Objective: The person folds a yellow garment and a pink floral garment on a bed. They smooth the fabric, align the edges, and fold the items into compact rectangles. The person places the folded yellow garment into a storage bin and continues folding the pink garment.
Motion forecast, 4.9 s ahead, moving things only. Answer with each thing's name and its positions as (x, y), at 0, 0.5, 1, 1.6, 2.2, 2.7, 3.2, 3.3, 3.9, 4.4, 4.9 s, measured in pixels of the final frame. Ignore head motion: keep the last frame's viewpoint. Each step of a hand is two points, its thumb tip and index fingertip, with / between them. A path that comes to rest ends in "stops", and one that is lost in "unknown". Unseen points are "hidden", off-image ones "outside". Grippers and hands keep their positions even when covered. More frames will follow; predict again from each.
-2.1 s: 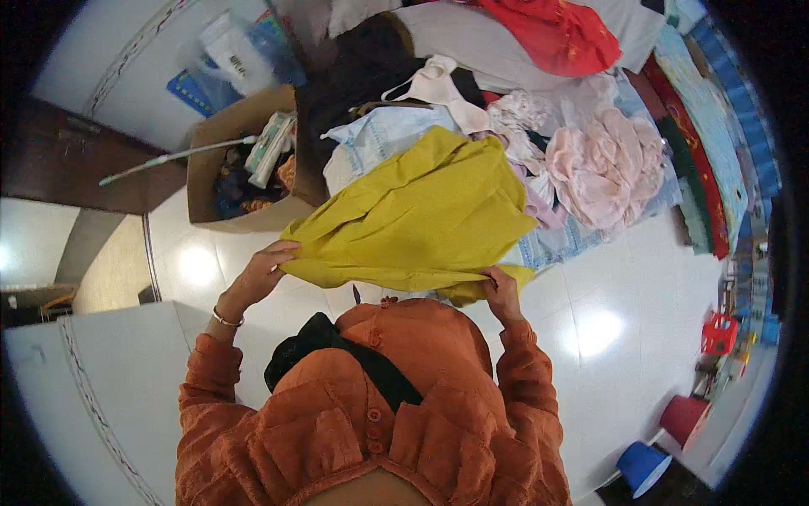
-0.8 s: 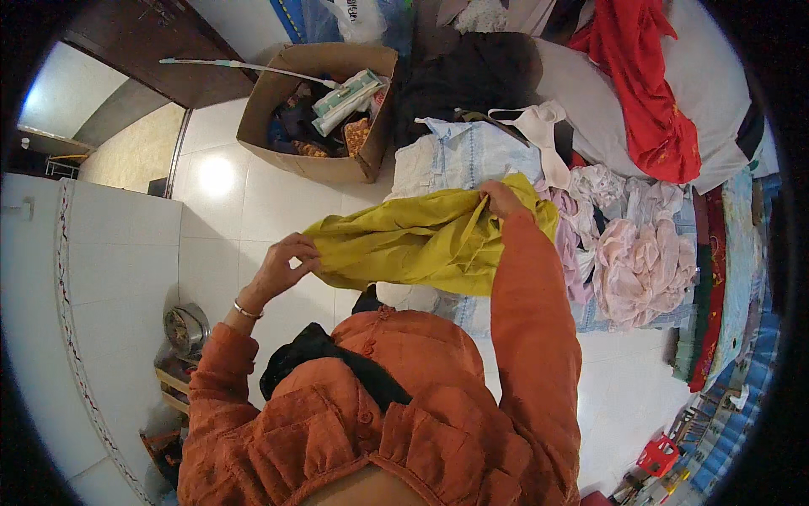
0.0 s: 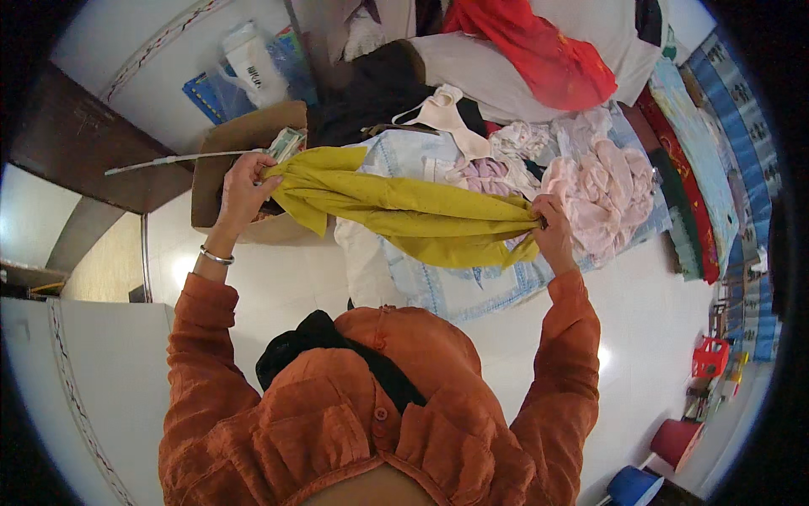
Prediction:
yellow long-sleeved shirt: (411, 210) (416, 244) (411, 234) (415, 249) (417, 260) (427, 221) (522, 92) (499, 126) (422, 232) (424, 240) (428, 233)
left hand: (277, 180)/(270, 165) (305, 217)/(304, 200) (291, 209)/(283, 193) (290, 225)/(282, 216) (289, 244)/(282, 235) (344, 132)/(330, 131) (352, 17)/(345, 11) (350, 89)/(340, 86) (307, 249)/(303, 244) (310, 259)/(306, 252) (313, 269)/(311, 264)
right hand: (540, 222)/(537, 209) (492, 291)/(492, 280) (514, 282)/(515, 276) (508, 303)/(507, 295) (511, 325)/(512, 320) (572, 252)/(573, 255) (666, 241)/(671, 233) (632, 256)/(636, 248) (528, 315)/(529, 308) (523, 313)/(522, 312) (549, 300)/(560, 302)

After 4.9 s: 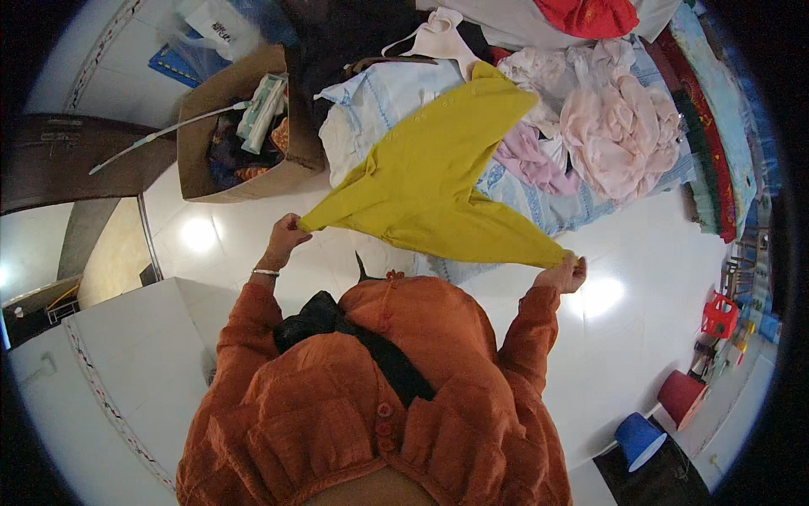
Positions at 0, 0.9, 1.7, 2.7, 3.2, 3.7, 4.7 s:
yellow long-sleeved shirt: (432, 180) (424, 157) (426, 173) (434, 159) (416, 172) (417, 193) (444, 177)
left hand: (307, 231)/(305, 225) (307, 244)/(302, 237) (269, 222)/(274, 218) (372, 205)/(376, 190) (323, 203)/(333, 207) (232, 81)/(239, 69) (351, 108)/(358, 96)
right hand: (569, 254)/(580, 256) (446, 202)/(457, 170) (426, 232)/(418, 215) (377, 229)/(371, 213) (465, 176)/(459, 158) (539, 175)/(538, 175) (520, 201)/(527, 199)

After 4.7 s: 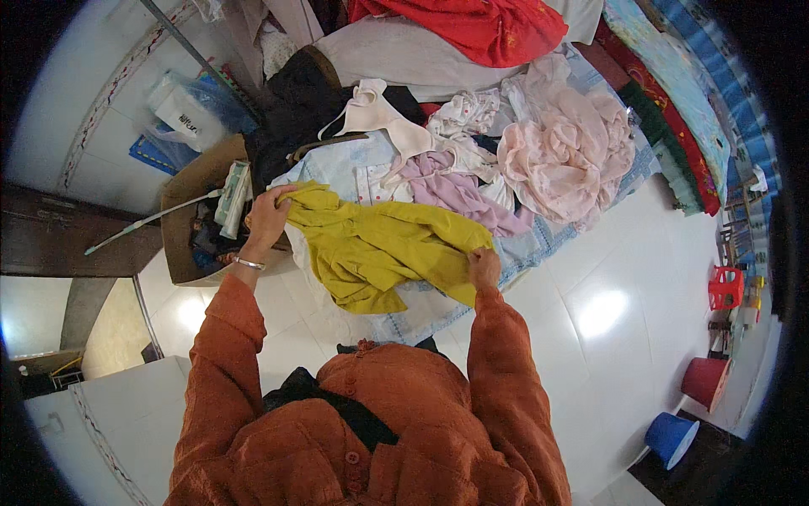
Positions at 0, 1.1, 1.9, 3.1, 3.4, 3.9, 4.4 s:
yellow long-sleeved shirt: (386, 247) (387, 249) (328, 221) (301, 229) (220, 103) (386, 212) (384, 218)
left hand: (287, 201)/(292, 188) (269, 204)/(272, 190) (168, 164)/(166, 144) (150, 154)/(156, 144) (85, 126)/(80, 110) (279, 252)/(273, 242) (265, 241)/(258, 232)
right hand: (472, 252)/(480, 248) (473, 260)/(469, 250) (550, 213)/(551, 202) (518, 174)/(514, 175) (581, 157)/(579, 144) (453, 321)/(453, 318) (457, 324)/(471, 321)

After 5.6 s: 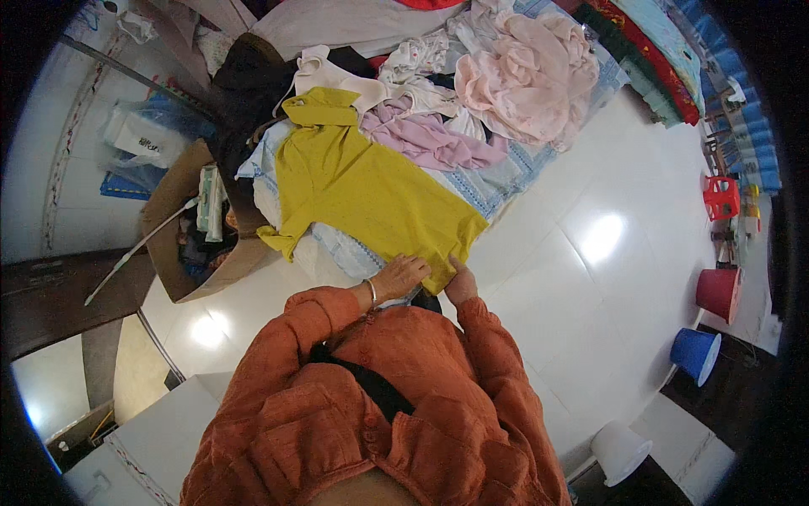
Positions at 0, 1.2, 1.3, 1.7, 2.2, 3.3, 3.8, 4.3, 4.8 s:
yellow long-sleeved shirt: (369, 194) (361, 187) (360, 185) (357, 183) (349, 185) (338, 185) (358, 190) stops
left hand: (417, 276)/(424, 273) (326, 229)/(324, 233) (325, 225)/(324, 225) (328, 226)/(319, 215) (273, 222)/(273, 215) (315, 223)/(315, 202) (348, 232)/(347, 214) (303, 215)/(301, 215) (290, 210)/(292, 205)
right hand: (444, 269)/(447, 258) (441, 238)/(455, 221) (409, 247)/(416, 223) (382, 263)/(377, 238) (384, 264)/(378, 237) (419, 216)/(399, 209) (439, 242)/(435, 235) (455, 245)/(461, 237) (449, 258)/(459, 236)

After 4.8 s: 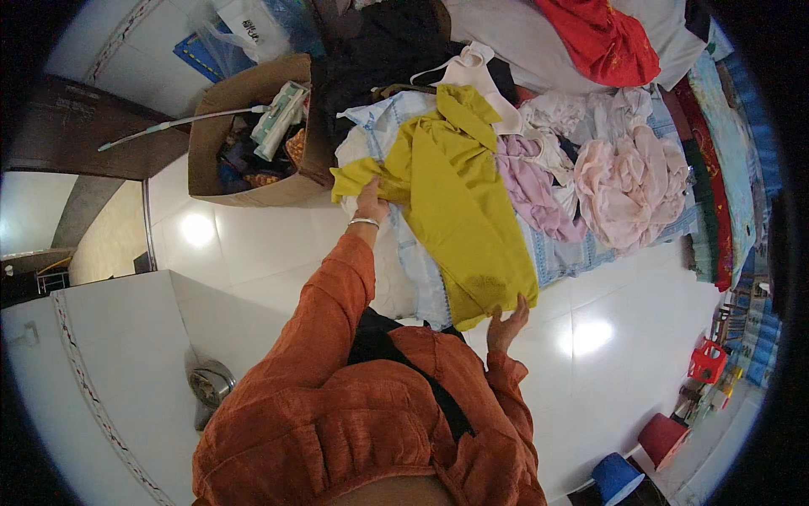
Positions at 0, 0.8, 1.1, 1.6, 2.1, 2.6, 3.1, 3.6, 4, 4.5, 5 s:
yellow long-sleeved shirt: (458, 199) (463, 205) (471, 207) (465, 207) (466, 206) (465, 207) (471, 211) (468, 206) (474, 205) (482, 203) (478, 234)
left hand: (376, 177)/(378, 173) (298, 139)/(300, 126) (472, 272)/(503, 253) (409, 231)/(418, 226) (388, 224)/(393, 206) (411, 169)/(422, 153) (439, 177)/(450, 155) (426, 181)/(404, 167) (439, 183)/(429, 172) (432, 173)/(438, 173) (471, 210)/(487, 213)
right hand: (499, 307)/(518, 293) (467, 299)/(476, 285) (498, 292)/(493, 284) (482, 286)/(489, 274) (492, 283)/(499, 264) (488, 283)/(497, 267) (495, 301)/(504, 289) (467, 265)/(488, 247) (404, 226)/(442, 199) (445, 211)/(452, 194) (477, 255)/(476, 238)

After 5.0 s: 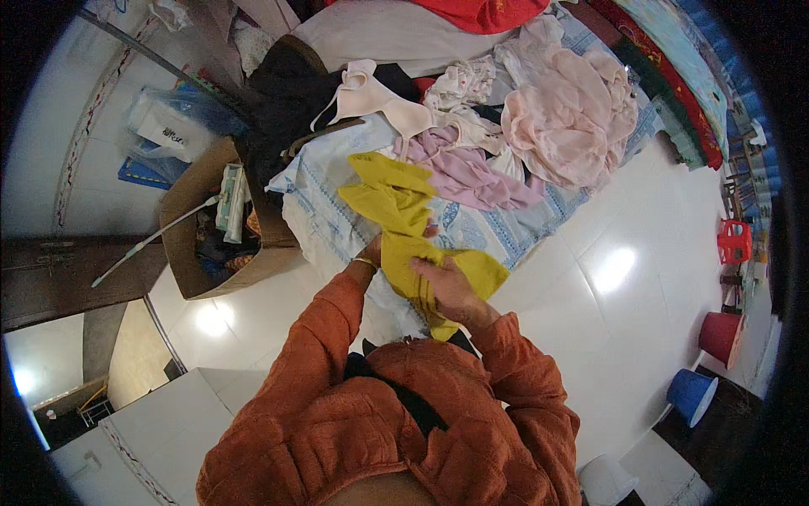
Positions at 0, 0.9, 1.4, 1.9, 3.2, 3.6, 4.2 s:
yellow long-sleeved shirt: (415, 247) (451, 199) (501, 84) (418, 250) stops
left hand: (402, 226)/(422, 219) (395, 156)/(407, 130) (442, 109)/(454, 91) (382, 293)/(389, 275) (383, 198)/(380, 179) (401, 184)/(402, 182) (338, 156)/(352, 153)
right hand: (414, 270)/(409, 253) (558, 164)/(533, 146) (576, 130)/(563, 113) (452, 308)/(443, 297) (435, 294)/(436, 277) (434, 302)/(436, 283) (434, 318)/(430, 303)

